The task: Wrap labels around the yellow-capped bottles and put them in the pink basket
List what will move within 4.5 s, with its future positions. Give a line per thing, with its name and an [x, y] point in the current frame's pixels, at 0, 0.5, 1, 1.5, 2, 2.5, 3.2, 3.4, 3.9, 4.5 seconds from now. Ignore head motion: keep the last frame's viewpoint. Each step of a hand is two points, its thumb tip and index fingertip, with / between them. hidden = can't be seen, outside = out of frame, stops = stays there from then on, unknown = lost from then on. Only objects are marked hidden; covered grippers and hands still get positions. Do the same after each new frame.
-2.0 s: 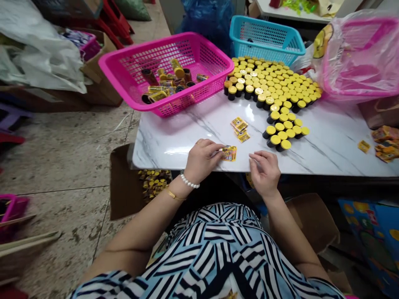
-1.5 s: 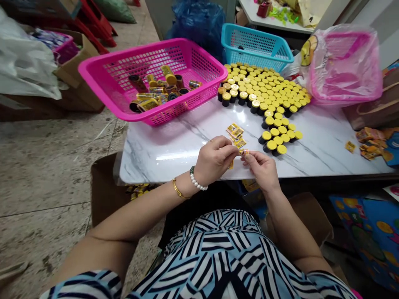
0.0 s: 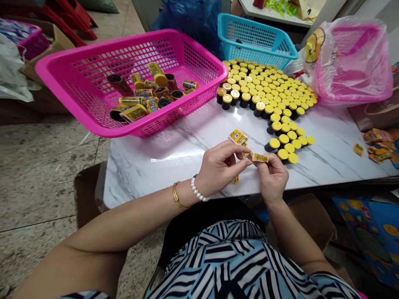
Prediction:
yellow-capped black bottle: [282, 155] [282, 155] [282, 155] [278, 156] [259, 155] [259, 156] [247, 158] [248, 159] [247, 162] [162, 86]
yellow printed label sleeve: [259, 158] [253, 158] [247, 155] [244, 152] [243, 151] [250, 152] [245, 156] [246, 157] [245, 161] [161, 86]
left hand: [251, 162]/[251, 154] [249, 160]/[247, 155] [250, 158]/[245, 162] [246, 151]/[240, 153] [244, 147]/[239, 152] [246, 147]/[245, 151] [250, 165]/[253, 154] [250, 164]/[252, 154] [252, 152]/[245, 161] [189, 89]/[170, 78]
right hand: [258, 160]/[259, 162] [253, 164]/[254, 166] [259, 165]/[262, 160] [279, 160]/[277, 155] [260, 160]/[265, 148] [257, 162]/[270, 153] [255, 169]/[257, 159] [254, 168]/[256, 158] [251, 165]/[252, 155] [291, 160]/[298, 153]

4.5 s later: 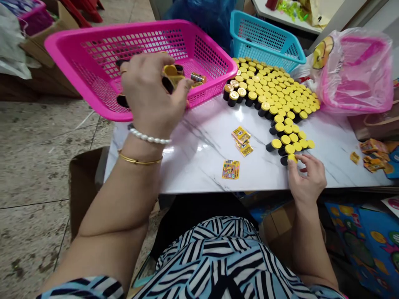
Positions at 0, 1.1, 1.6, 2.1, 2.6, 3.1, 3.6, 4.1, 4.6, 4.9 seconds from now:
yellow-capped black bottle: [289, 159] [266, 159] [266, 159] [266, 160] [265, 160] [275, 158] [269, 154] [265, 156] [253, 154] [251, 156]
yellow printed label sleeve: [231, 169] [233, 165] [256, 164] [258, 156] [251, 154] [248, 151] [249, 150] [251, 151] [248, 151] [247, 154]
left hand: [201, 83]/[184, 70] [233, 158]/[234, 160] [251, 151]/[242, 157] [254, 160]/[253, 157] [251, 150]/[244, 156] [249, 149]/[246, 152] [250, 145]/[243, 150] [250, 146]/[246, 152] [253, 160]/[252, 148] [253, 163]/[253, 151]
right hand: [291, 162]/[299, 155] [268, 179]/[272, 170] [259, 162]/[254, 168] [253, 160]/[253, 161] [266, 166]/[271, 156] [277, 163]/[279, 150] [267, 161]/[279, 150] [260, 163]/[273, 153] [254, 164]/[264, 153] [255, 165]/[260, 154]

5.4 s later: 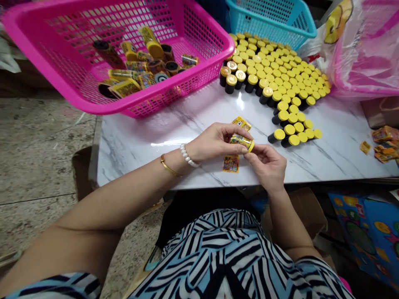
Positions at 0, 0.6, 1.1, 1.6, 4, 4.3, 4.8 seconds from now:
yellow-capped black bottle: [243, 142] [241, 152] [243, 149] [247, 148] hidden [165, 70] [165, 70]
yellow printed label sleeve: [241, 141] [242, 151] [244, 149] [247, 148] hidden [162, 70] [162, 70]
yellow printed label sleeve: hidden hidden hidden hidden [231, 164] [231, 164] [245, 147]
left hand: [252, 155]/[252, 144] [253, 138]/[247, 152] [253, 136]/[247, 150] [252, 157]/[257, 148] unknown
right hand: [249, 159]/[251, 148] [250, 157]/[252, 151] [246, 161]/[256, 141] [255, 151]/[255, 148] [257, 155]/[260, 144] [235, 163]/[235, 166] [250, 152]/[254, 141]

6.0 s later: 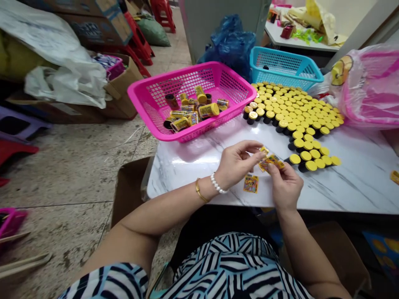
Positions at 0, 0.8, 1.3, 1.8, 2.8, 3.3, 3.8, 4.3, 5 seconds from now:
yellow-capped black bottle: [292, 159] [292, 159] [292, 159] hidden hidden [292, 163] [287, 162] [275, 162] [270, 160]
yellow printed label sleeve: [273, 162] [273, 164] [269, 160] [265, 162] [260, 157] [261, 160] [265, 153] [263, 156] [265, 158]
left hand: [266, 155]/[263, 150] [272, 165]/[267, 162] [264, 157]/[263, 158] [266, 158]/[263, 156] [261, 156]/[261, 152] [267, 155]/[262, 159] [266, 151]/[260, 155] [267, 149]/[261, 156] [270, 160]/[269, 155]
right hand: [269, 165]/[268, 167] [267, 164]/[266, 172] [264, 164]/[264, 171] [265, 166]/[268, 157] [264, 164]/[267, 161] [287, 162]/[288, 151] [286, 169]/[290, 155] [270, 169]/[282, 158] [275, 169]/[274, 160]

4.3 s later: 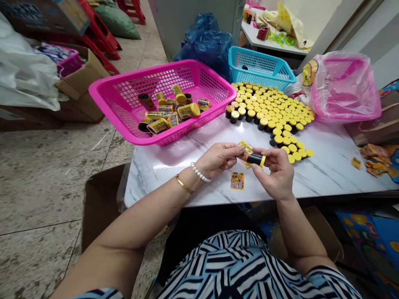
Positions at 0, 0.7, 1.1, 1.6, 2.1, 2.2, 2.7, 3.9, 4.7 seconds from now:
yellow-capped black bottle: [256, 159] [251, 158] [249, 158] [251, 163] [249, 161] [247, 163] [247, 162] [233, 124] [186, 84]
yellow printed label sleeve: [245, 154] [246, 157] [247, 158] [250, 161] [251, 160] [249, 162] [248, 161] [232, 123] [186, 87]
left hand: [248, 147]/[244, 154] [252, 157]/[251, 152] [252, 159]/[251, 152] [254, 161]/[250, 159] [251, 150]/[246, 161] [251, 149]/[245, 162] [251, 151]/[244, 165] [219, 112]/[224, 132] [231, 135]/[229, 138]
right hand: [253, 166]/[263, 155] [258, 165]/[256, 157] [256, 164]/[257, 157] [253, 169]/[255, 158] [251, 167]/[252, 160] [249, 169]/[250, 163] [249, 168]/[248, 165] [229, 124]/[228, 117] unknown

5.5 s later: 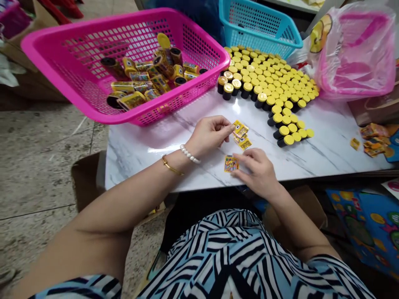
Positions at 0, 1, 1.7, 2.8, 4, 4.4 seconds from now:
yellow-capped black bottle: [286, 141] [286, 141] [286, 141] [286, 141] [254, 144] [251, 145]
yellow printed label sleeve: [231, 164] [248, 145] [250, 143] [242, 144] [240, 137] [239, 138]
left hand: [236, 128]/[232, 133] [247, 145]/[240, 147] [245, 139]/[244, 142] [242, 140]/[239, 142] [240, 131]/[237, 135] [239, 130]/[237, 136]
right hand: [236, 165]/[236, 156] [252, 143]/[254, 139] [252, 141]/[249, 154] [246, 149]/[249, 148] [258, 148]/[257, 137] [251, 153]/[255, 138]

